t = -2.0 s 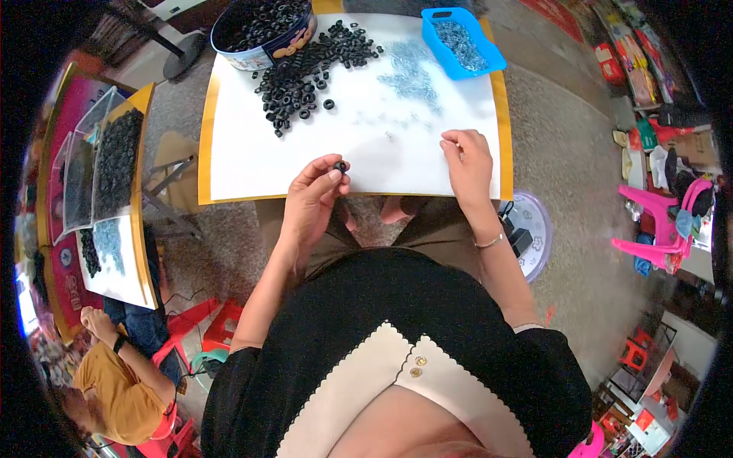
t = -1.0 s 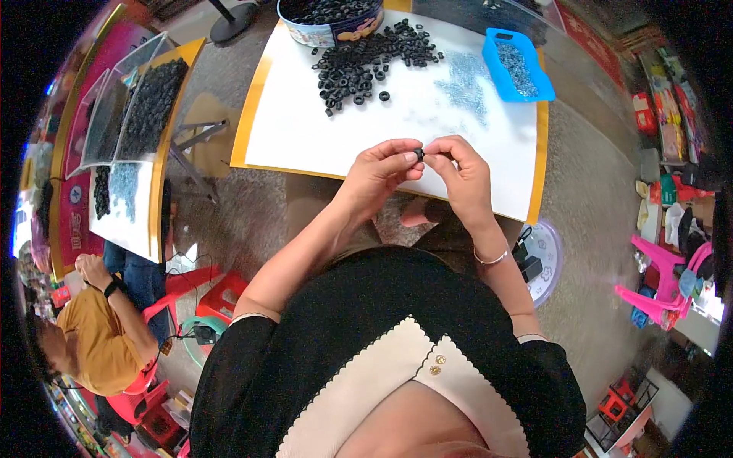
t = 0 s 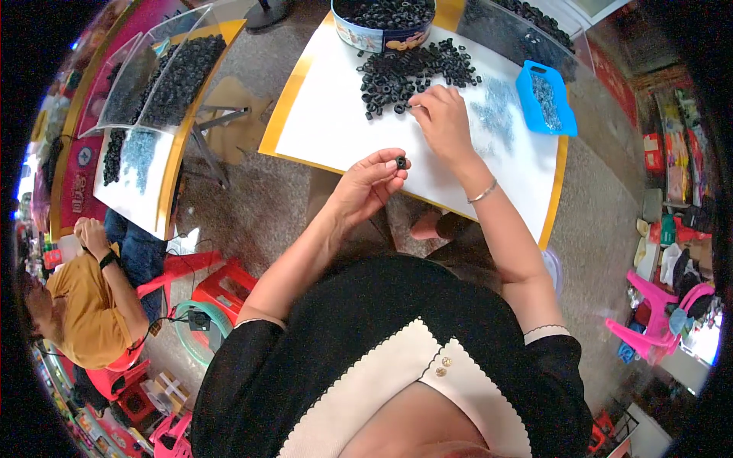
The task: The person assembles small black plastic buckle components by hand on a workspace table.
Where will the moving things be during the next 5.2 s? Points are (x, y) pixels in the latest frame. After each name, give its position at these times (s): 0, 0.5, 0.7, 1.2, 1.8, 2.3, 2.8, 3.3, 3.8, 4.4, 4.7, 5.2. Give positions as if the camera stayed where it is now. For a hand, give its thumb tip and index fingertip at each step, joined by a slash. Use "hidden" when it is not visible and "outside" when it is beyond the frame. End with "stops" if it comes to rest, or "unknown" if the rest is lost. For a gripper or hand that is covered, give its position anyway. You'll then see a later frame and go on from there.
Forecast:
black plastic ring: (402, 163) (388, 149) (390, 151) (396, 155) (394, 157) (394, 157) (398, 165) (400, 161) (397, 160) (400, 159) (400, 168) (400, 172)
small black plastic insert: hidden (411, 117) (414, 132) (404, 151) (401, 159) (402, 160) (403, 162) (405, 163) (404, 165) (404, 164) hidden hidden
left hand: (391, 161)/(400, 152) (379, 148)/(388, 140) (381, 150)/(389, 140) (387, 154)/(395, 145) (387, 156)/(395, 146) (388, 156)/(400, 149) (390, 157)/(406, 157) (392, 162)/(400, 153) (396, 167)/(399, 157) (396, 160)/(403, 156) (390, 158)/(406, 161) (390, 168)/(399, 190)
right hand: (416, 108)/(415, 103) (416, 121)/(410, 109) (419, 137)/(410, 124) (406, 157)/(405, 148) (407, 162)/(405, 154) (412, 165)/(408, 150) (403, 170)/(398, 152) (410, 170)/(409, 157) (408, 170)/(412, 165) (409, 169)/(413, 166) (402, 174)/(409, 151) (392, 187)/(383, 161)

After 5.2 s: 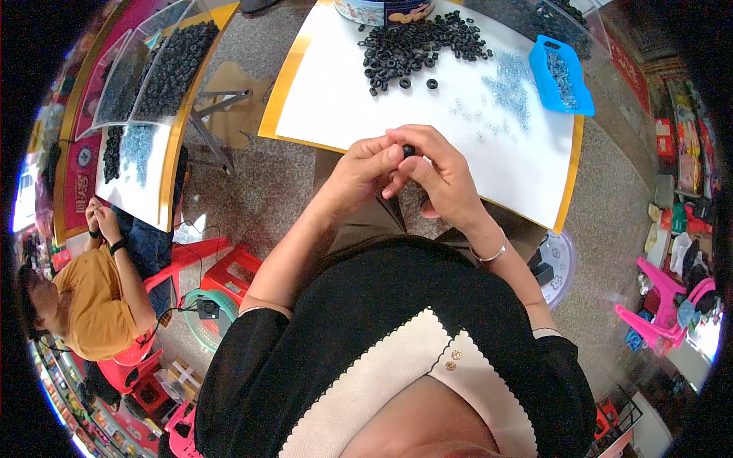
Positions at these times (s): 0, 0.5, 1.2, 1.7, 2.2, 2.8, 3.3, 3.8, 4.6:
black plastic ring: (408, 151) (403, 145) (520, 34) hidden hidden hidden hidden hidden hidden
black plastic ring: (432, 84) (432, 84) (432, 84) (432, 84) (427, 98) (416, 149) (407, 146) stops
left hand: (397, 147)/(408, 170) (386, 134)/(410, 151) (399, 142)/(418, 145) (399, 134)/(411, 139) (392, 129)/(403, 133) (406, 141)/(414, 145) (397, 136)/(410, 137) (404, 140)/(416, 134) (402, 142)/(420, 139)
right hand: (400, 167)/(390, 140) (410, 147)/(393, 130) (517, 41)/(516, 28) (460, 41)/(460, 33) (436, 105)/(430, 96) (444, 157)/(446, 151) (479, 137)/(481, 132) (453, 141)/(451, 134) (424, 136)/(425, 137)

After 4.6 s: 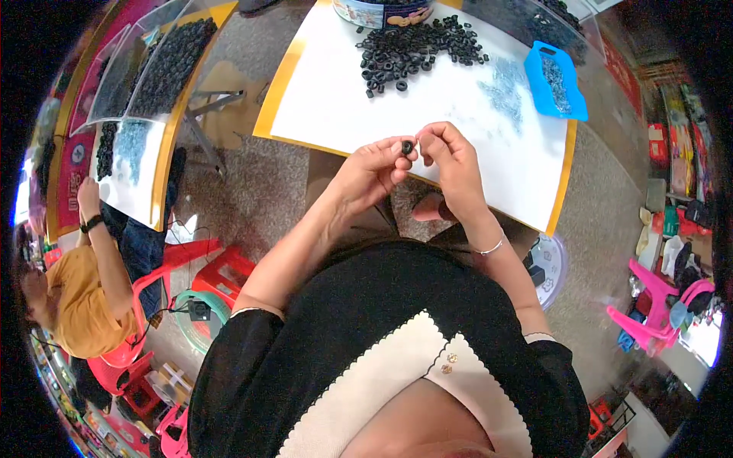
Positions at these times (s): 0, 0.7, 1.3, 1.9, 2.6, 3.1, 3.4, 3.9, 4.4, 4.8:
black plastic ring: (407, 147) (380, 125) (369, 118) (368, 118) (371, 119) (386, 126) (392, 131) (391, 133) (396, 137) (397, 138)
small black plastic insert: hidden hidden hidden hidden hidden (397, 121) (399, 131) (399, 136) (403, 138) (407, 139)
left hand: (398, 144)/(415, 141) (371, 123)/(385, 118) (360, 118)/(374, 114) (360, 118)/(372, 112) (361, 117)/(374, 111) (377, 123)/(387, 118) (385, 130)/(393, 124) (388, 134)/(395, 126) (392, 137)/(399, 129) (390, 136)/(400, 130)
right hand: (420, 138)/(421, 139) (405, 101)/(405, 95) (393, 92)/(390, 86) (381, 93)/(382, 89) (385, 101)/(388, 94) (403, 123)/(400, 117) (403, 137)/(404, 130) (400, 141)/(405, 135) (406, 146)/(408, 137) (412, 145)/(413, 136)

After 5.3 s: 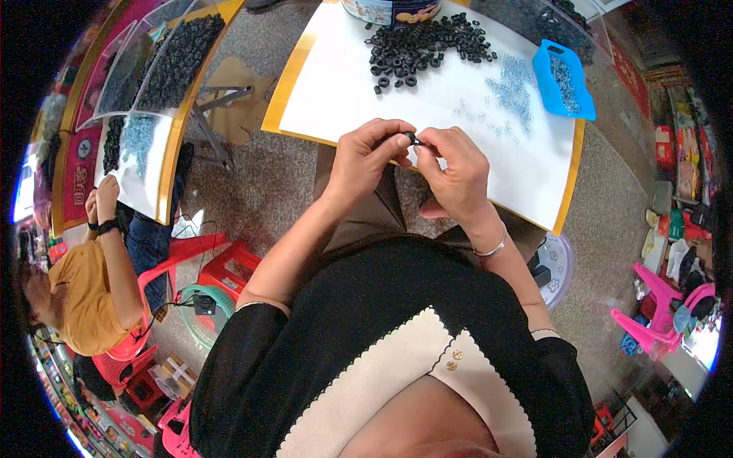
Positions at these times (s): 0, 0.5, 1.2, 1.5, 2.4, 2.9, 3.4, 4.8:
left hand: (406, 139)/(412, 129) (406, 138)/(415, 130) (406, 137)/(416, 134) (410, 148)/(421, 146) (396, 134)/(415, 136) (400, 135)/(416, 134) (395, 129)/(408, 129) (396, 131)/(401, 125)
right hand: (425, 147)/(425, 140) (426, 144)/(423, 138) (416, 152)/(418, 140) (412, 161)/(413, 142) (415, 155)/(409, 135) (537, 4)/outside (446, 62)/(447, 53) (499, 155)/(500, 150)

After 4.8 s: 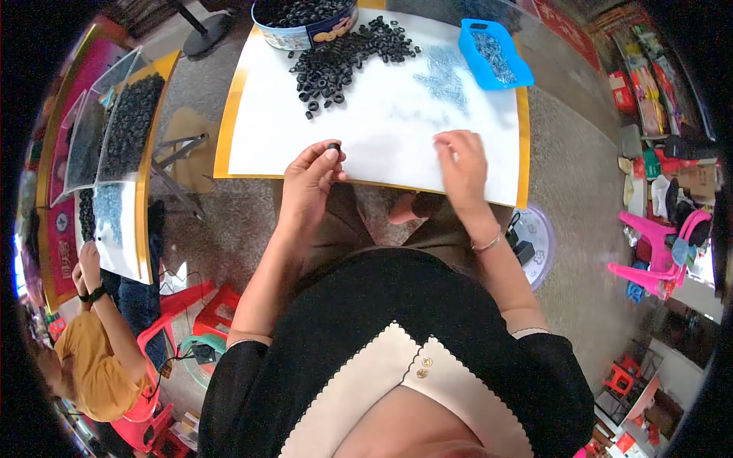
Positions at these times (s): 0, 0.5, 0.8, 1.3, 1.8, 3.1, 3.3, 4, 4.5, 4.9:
black plastic ring: (334, 149) (340, 152) (346, 153) (349, 155) (348, 154) (330, 142) (326, 141) (335, 145) (336, 148) (340, 153)
small black plastic insert: hidden hidden hidden hidden hidden hidden (328, 103) (337, 141) (342, 149) hidden
left hand: (333, 151)/(338, 143) (339, 155)/(345, 149) (343, 155)/(349, 148) (345, 156)/(353, 151) (344, 157)/(352, 150) (322, 147)/(340, 140) (316, 144)/(332, 135) (327, 147)/(337, 138) (328, 149)/(339, 143) (334, 153)/(344, 147)
right hand: (441, 146)/(441, 141) (443, 125)/(445, 122) (443, 130)/(443, 125) (441, 137)/(440, 127) (437, 171)/(446, 166) (344, 111)/(344, 104) (334, 102)/(330, 97) (349, 143)/(341, 135) (352, 151)/(348, 142) (355, 154)/(351, 150)

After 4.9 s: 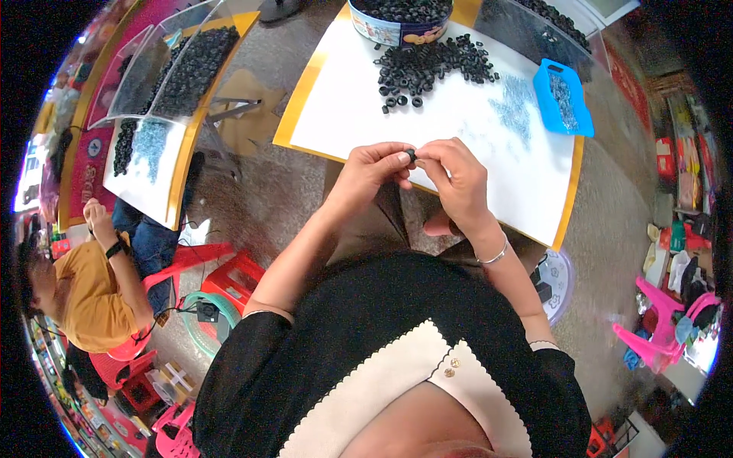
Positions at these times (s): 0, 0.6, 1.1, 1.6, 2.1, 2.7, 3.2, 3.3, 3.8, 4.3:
black plastic ring: (410, 155) (432, 165) hidden hidden hidden hidden (470, 167) (470, 167) (472, 171) (475, 171)
left hand: (404, 153)/(413, 150) (429, 169)/(435, 168) (470, 164)/(472, 168) (477, 185)/(483, 190) (475, 198)/(468, 212) (469, 168)/(480, 171) (461, 162)/(474, 165) (462, 163)/(472, 163) (463, 163)/(473, 176) (467, 165)/(478, 172)
right hand: (425, 160)/(424, 154) (445, 179)/(441, 171) (476, 175)/(475, 167) (478, 194)/(482, 185) (467, 198)/(472, 187) (469, 175)/(468, 158) (478, 172)/(475, 159) (482, 174)/(479, 161) (479, 174)/(478, 166) (482, 175)/(481, 167)

